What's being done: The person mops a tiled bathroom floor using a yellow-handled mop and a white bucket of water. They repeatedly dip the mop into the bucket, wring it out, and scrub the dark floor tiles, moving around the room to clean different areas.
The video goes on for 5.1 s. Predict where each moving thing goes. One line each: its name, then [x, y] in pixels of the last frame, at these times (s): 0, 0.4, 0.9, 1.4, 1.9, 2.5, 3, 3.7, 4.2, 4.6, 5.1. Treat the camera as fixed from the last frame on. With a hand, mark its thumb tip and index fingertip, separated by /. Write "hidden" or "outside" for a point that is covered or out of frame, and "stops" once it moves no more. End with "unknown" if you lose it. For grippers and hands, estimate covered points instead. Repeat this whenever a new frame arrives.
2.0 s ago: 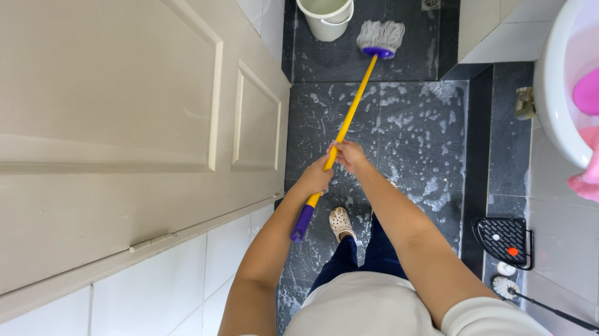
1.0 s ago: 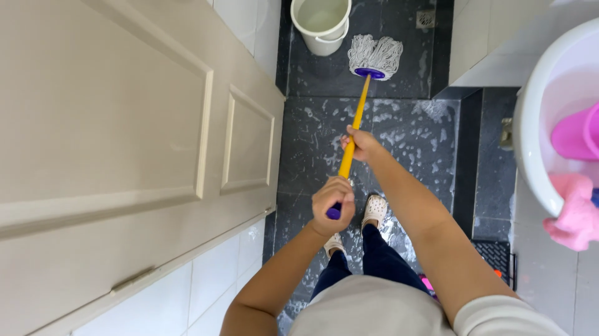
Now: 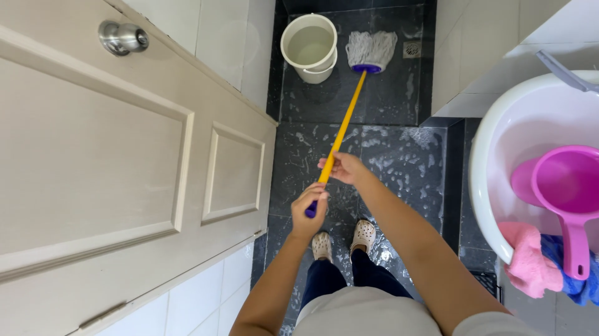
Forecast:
yellow-handled string mop: [347, 119] [333, 109] [329, 83] [326, 78] [355, 45] [349, 111] [299, 180] [311, 109] [294, 54] [314, 59] [344, 67]
left hand: [324, 194]/[325, 195] [304, 169]/[307, 169] [307, 136]/[307, 132] [281, 139]/[284, 140] [332, 97]/[335, 95] [316, 177]/[316, 174] [238, 220]/[240, 217] [261, 68]/[263, 85] outside/[279, 0] unknown
right hand: [336, 151]/[326, 156] [332, 141]/[323, 143] [335, 119]/[323, 121] [314, 114]/[313, 121] [346, 84]/[345, 89] [344, 132]/[342, 136] [299, 163]/[295, 168] [344, 118]/[340, 118] [308, 50]/[296, 68] [290, 25]/[279, 37] [328, 81]/[321, 83]

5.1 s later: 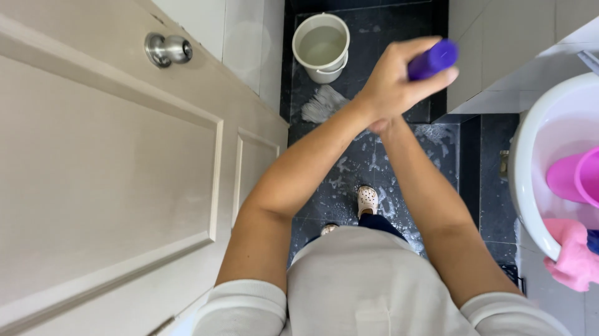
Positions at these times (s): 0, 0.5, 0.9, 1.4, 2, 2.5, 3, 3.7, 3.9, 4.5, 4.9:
yellow-handled string mop: [416, 69] [353, 153] [353, 151] [371, 204] [376, 248] [399, 242] [397, 197] [444, 188] [457, 185] [411, 246] [403, 242]
left hand: [455, 78]/[447, 73] [411, 180]/[392, 179] [362, 151]/[353, 158] [393, 230]/[376, 229] [382, 252]/[372, 257] [417, 252]/[398, 253] [418, 193]/[401, 194] [481, 187]/[462, 186] [511, 182]/[490, 176] [440, 243]/[430, 232] [430, 240]/[418, 231]
right hand: [379, 81]/[371, 83] [387, 140]/[372, 146] [353, 146]/[353, 139] [359, 186]/[362, 186] [372, 233]/[378, 229] [392, 238]/[397, 231] [402, 186]/[401, 189] [439, 182]/[438, 183] [448, 190]/[446, 189] [402, 255]/[399, 249] [380, 245]/[396, 255]

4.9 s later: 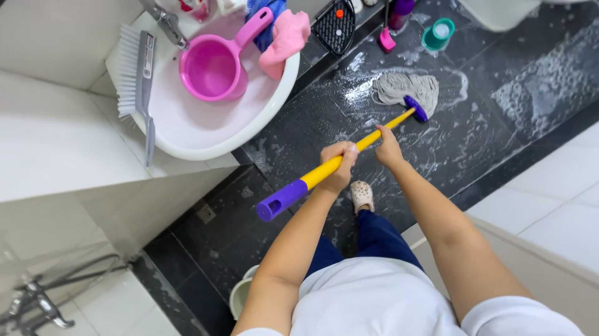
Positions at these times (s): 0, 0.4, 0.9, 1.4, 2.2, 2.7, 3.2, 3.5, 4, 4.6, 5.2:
yellow-handled string mop: [367, 141] [306, 164] [298, 168] [462, 115] [522, 91] [488, 90] [527, 73] [598, 42] [553, 56] [459, 115] [532, 95]
left hand: [353, 147]/[353, 160] [275, 172]/[277, 184] [277, 174]/[274, 186] [428, 143]/[430, 147] [502, 130]/[502, 127] [448, 119]/[445, 121] [491, 108]/[487, 110] [564, 80]/[557, 85] [498, 103]/[492, 92] [383, 168]/[389, 144] [470, 144]/[474, 121]
right hand: [381, 140]/[379, 123] [313, 162]/[323, 144] [298, 164]/[299, 161] [424, 133]/[427, 130] [480, 114]/[474, 111] [447, 107]/[440, 106] [491, 93]/[484, 93] [555, 76]/[546, 74] [491, 95]/[484, 97] [402, 138]/[393, 141] [476, 121]/[473, 120]

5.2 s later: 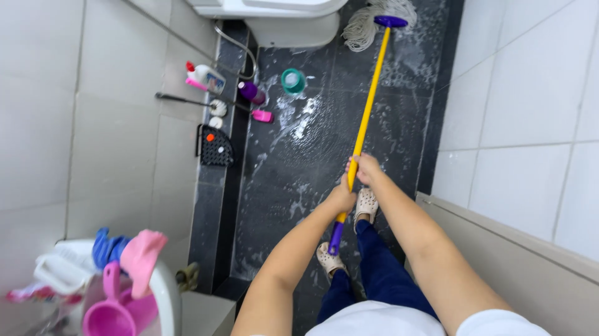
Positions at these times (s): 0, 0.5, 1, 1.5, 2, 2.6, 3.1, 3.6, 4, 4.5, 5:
yellow-handled string mop: [367, 114] [397, 78] [366, 165] [329, 226] [346, 215] [335, 218] [299, 287] outside [300, 332] [327, 282] [284, 334]
left hand: [353, 192]/[343, 169] [388, 161]/[374, 134] [345, 241]/[339, 214] [293, 303]/[299, 268] [329, 273]/[332, 243] [320, 263]/[321, 260] outside outside outside [306, 329]/[311, 335] outside
right hand: [353, 155]/[352, 153] [384, 130]/[390, 120] [353, 204]/[349, 191] [322, 234]/[320, 218] [337, 218]/[345, 202] [336, 206]/[340, 187] [310, 266]/[306, 247] [265, 326]/[271, 324] [306, 290]/[312, 288] [336, 259]/[331, 253] [292, 285]/[291, 284]

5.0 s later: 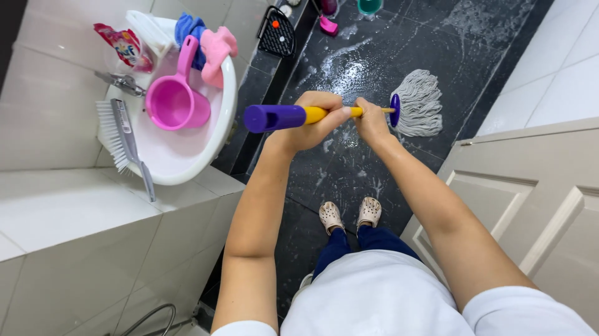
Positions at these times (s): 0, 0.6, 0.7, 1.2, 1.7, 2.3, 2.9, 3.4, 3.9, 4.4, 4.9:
yellow-handled string mop: [358, 111] [404, 73] [405, 65] outside outside outside outside outside outside outside outside
left hand: [348, 111]/[331, 123] [427, 109]/[407, 116] [422, 100]/[409, 107] [399, 18]/[396, 15] outside outside outside outside outside outside outside
right hand: [356, 110]/[356, 108] [388, 77]/[395, 70] [394, 76]/[393, 70] [401, 29]/[402, 7] outside outside outside outside outside outside outside

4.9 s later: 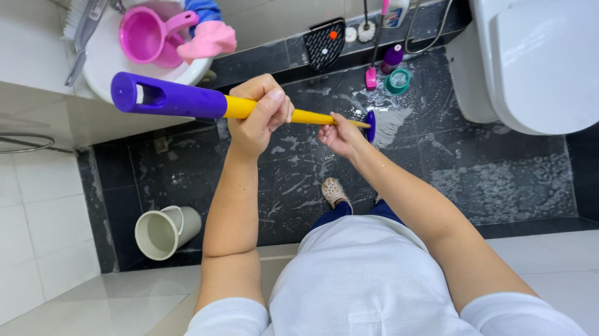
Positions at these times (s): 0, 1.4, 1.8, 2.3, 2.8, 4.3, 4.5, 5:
yellow-handled string mop: [316, 119] [354, 121] [321, 148] [297, 155] [332, 177] [265, 164] [296, 182] [390, 246]
left hand: [276, 91]/[274, 111] [345, 113]/[354, 122] [345, 158]/[346, 166] [302, 178]/[304, 177] [358, 203]/[362, 200] [296, 171]/[298, 173] [327, 200]/[329, 200] [446, 284]/[437, 283]
right hand: [331, 113]/[326, 119] [342, 132]/[334, 109] [316, 155]/[304, 151] [305, 156]/[292, 149] [331, 176]/[321, 177] [302, 161]/[279, 166] [323, 184]/[296, 187] [387, 239]/[376, 244]

